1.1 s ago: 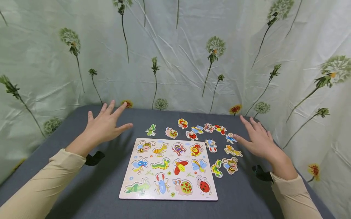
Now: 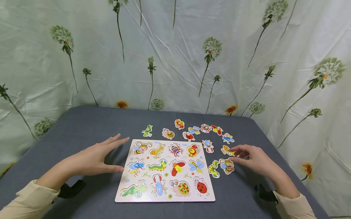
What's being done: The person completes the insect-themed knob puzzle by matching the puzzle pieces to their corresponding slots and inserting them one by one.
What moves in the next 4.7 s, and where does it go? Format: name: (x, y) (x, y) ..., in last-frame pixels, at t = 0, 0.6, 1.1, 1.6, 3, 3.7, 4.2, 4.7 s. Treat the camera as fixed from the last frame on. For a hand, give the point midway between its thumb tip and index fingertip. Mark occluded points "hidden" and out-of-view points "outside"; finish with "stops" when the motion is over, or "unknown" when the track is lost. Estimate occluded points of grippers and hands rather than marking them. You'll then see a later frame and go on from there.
bee puzzle piece with curly antennae: (227, 165) (227, 165) (227, 166) (227, 166) (227, 163) (211, 148) (191, 146) (175, 142)
left hand: (126, 155) (123, 169) (122, 171) unknown
right hand: (229, 157) (226, 165) (227, 166) (226, 165) (227, 163) (212, 150) (192, 146) (175, 143)

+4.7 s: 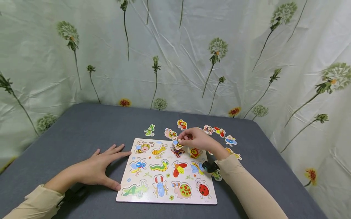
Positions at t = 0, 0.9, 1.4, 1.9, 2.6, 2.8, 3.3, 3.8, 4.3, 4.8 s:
bee puzzle piece with curly antennae: (178, 143) (152, 146) (142, 148) (140, 148) (140, 148) (140, 148) (140, 148) (140, 148) stops
right hand: (177, 143) (150, 146) (141, 148) (138, 149) (138, 148) (139, 148) (139, 149) (139, 149) (139, 148) (148, 143)

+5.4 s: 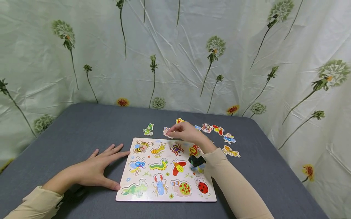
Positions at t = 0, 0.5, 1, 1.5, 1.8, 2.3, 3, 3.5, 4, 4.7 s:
right hand: (166, 136) (183, 136) (193, 140) (205, 143) (211, 145) (221, 147) (228, 150) (229, 152) (226, 152) (224, 153)

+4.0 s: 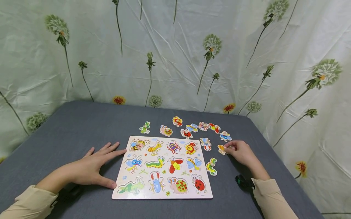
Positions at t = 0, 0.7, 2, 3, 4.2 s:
orange ant puzzle piece: (224, 149) (222, 150) (210, 144) (180, 142) (155, 147)
right hand: (223, 150) (220, 151) (209, 144) (178, 142) (152, 146)

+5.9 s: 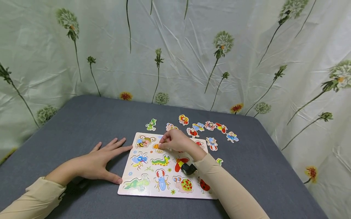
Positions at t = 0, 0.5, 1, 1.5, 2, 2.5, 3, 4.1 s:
right hand: (158, 147) (160, 143) (166, 137) (173, 133) (183, 129) (193, 127) (201, 125) (208, 125)

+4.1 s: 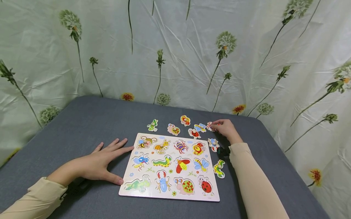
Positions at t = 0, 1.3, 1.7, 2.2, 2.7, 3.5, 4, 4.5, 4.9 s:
striped spider puzzle piece: (211, 127) (211, 127) (210, 126) (212, 125) (211, 125) (200, 130) (192, 133) (186, 137) (182, 142)
right hand: (210, 125) (211, 127) (211, 127) (213, 126) (212, 126) (200, 130) (193, 134) (186, 138) (183, 142)

